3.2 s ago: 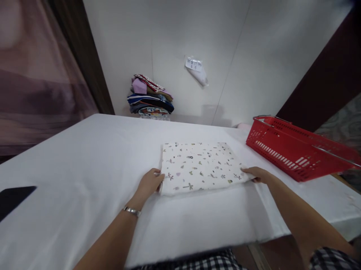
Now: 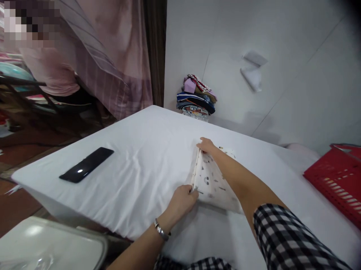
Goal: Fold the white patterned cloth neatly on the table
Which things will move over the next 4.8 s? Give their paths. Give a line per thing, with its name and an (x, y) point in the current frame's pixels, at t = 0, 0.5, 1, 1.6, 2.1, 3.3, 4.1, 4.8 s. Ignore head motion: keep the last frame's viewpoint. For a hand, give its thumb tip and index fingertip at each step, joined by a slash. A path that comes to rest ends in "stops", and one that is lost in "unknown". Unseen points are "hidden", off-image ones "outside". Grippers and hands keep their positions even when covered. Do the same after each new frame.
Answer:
white patterned cloth: (215, 180) (214, 179) (215, 177) (216, 177) (215, 180) (216, 174) (255, 182) (264, 183)
left hand: (195, 192)/(193, 201) (195, 187)/(190, 195) (196, 151)/(196, 156) (202, 143)/(204, 144) (203, 141)/(201, 143) (201, 144)/(199, 143) (246, 197)/(235, 187) (230, 169)/(236, 170)
right hand: (198, 145)/(200, 139) (202, 151)/(200, 148) (215, 147)/(213, 142) (208, 140)/(207, 140) (203, 142)/(201, 142) (232, 161)/(236, 155) (274, 173)/(272, 163) (295, 219)/(287, 210)

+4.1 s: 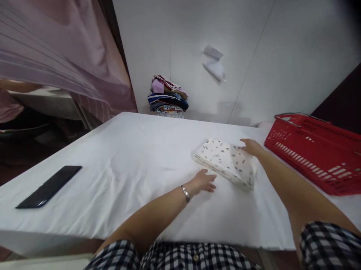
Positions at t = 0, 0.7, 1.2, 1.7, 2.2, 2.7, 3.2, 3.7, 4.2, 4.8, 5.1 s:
white patterned cloth: (226, 160) (229, 159) (230, 158) (231, 158) (230, 158) (230, 159) (235, 164) stops
left hand: (215, 174)/(208, 169) (202, 155)/(207, 155) (203, 155)/(206, 155) (203, 160)/(206, 158) (201, 159)/(205, 157) (199, 160)/(205, 156) (207, 171)/(213, 165) (209, 173)/(207, 177) (212, 168)/(209, 173) (207, 167)/(208, 167) (210, 170)/(206, 172)
right hand: (238, 149)/(236, 141) (254, 179)/(249, 175) (256, 179)/(250, 175) (252, 185)/(248, 179) (252, 186)/(248, 178) (252, 187)/(247, 177) (267, 192)/(260, 182) (215, 173)/(214, 168) (216, 166)/(214, 167) stops

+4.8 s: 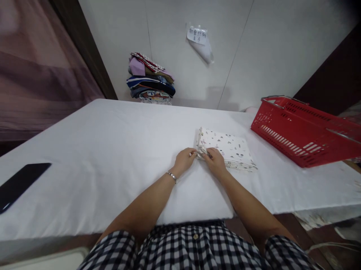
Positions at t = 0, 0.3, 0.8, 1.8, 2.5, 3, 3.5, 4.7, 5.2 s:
white patterned cloth: (226, 149) (225, 148) (224, 149) (213, 151) (211, 151) (214, 153) (203, 145) (209, 141) (205, 141)
left hand: (196, 153)/(197, 153) (199, 156)/(195, 158) (201, 154)/(196, 155) (201, 152)/(194, 148) (200, 153)/(195, 148) (200, 154)/(195, 148) (192, 148)/(187, 142) (189, 151)/(185, 146) (182, 146)/(176, 143)

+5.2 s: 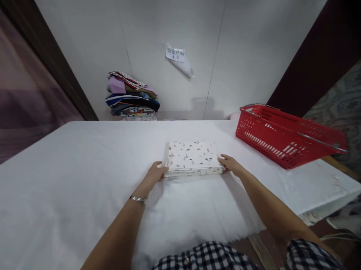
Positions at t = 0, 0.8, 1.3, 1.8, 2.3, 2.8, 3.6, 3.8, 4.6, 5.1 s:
white patterned cloth: (193, 157) (193, 158) (193, 159) (206, 164) (210, 165) (212, 163) stops
left hand: (169, 168)/(163, 163) (168, 163)/(164, 164) (168, 164)/(162, 164) (188, 180)/(182, 175) (179, 166)/(178, 164) (179, 162)/(182, 159) (183, 163)/(182, 161) (183, 161)/(182, 161) (180, 159)/(181, 160) (179, 158)/(181, 156)
right hand: (218, 158)/(220, 155) (218, 164)/(222, 170) (214, 170)/(221, 176) (231, 158)/(232, 156) (221, 158)/(219, 157) (199, 167)/(195, 167) (201, 164)/(197, 159) (200, 165)/(197, 160) (195, 172)/(190, 166) (193, 174)/(187, 168)

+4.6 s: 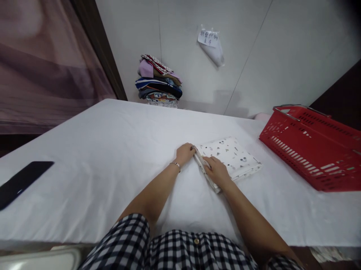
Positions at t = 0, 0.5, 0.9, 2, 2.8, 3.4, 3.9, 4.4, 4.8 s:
white patterned cloth: (228, 160) (228, 160) (228, 161) (222, 156) (211, 151) (204, 147) stops
left hand: (193, 150)/(194, 150) (193, 148)/(195, 147) (192, 149)/(196, 147) (188, 143)/(190, 143) (188, 137)/(181, 140) (183, 130)/(177, 126) (184, 151)/(179, 150) (191, 158)/(191, 155) (188, 160)/(189, 157)
right hand: (206, 165)/(202, 158) (204, 167)/(199, 160) (203, 170)/(199, 160) (201, 173)/(198, 161) unknown

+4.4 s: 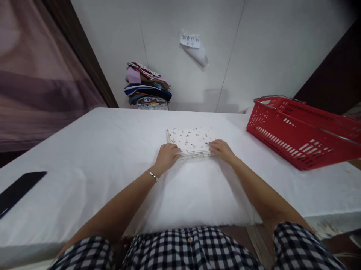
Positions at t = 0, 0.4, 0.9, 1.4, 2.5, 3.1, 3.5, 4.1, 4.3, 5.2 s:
left hand: (180, 154)/(180, 152) (178, 156)/(179, 154) (178, 156)/(178, 158) (176, 152)/(176, 156) (178, 138)/(175, 134) (168, 142)/(170, 142) stops
right hand: (211, 148)/(209, 147) (215, 149)/(211, 149) (215, 150)/(211, 150) (213, 149)/(210, 151) (201, 142)/(202, 137) (178, 135)/(180, 138) (172, 138)/(173, 140) (172, 138)/(173, 140) (174, 137)/(173, 139) (175, 142)/(174, 142)

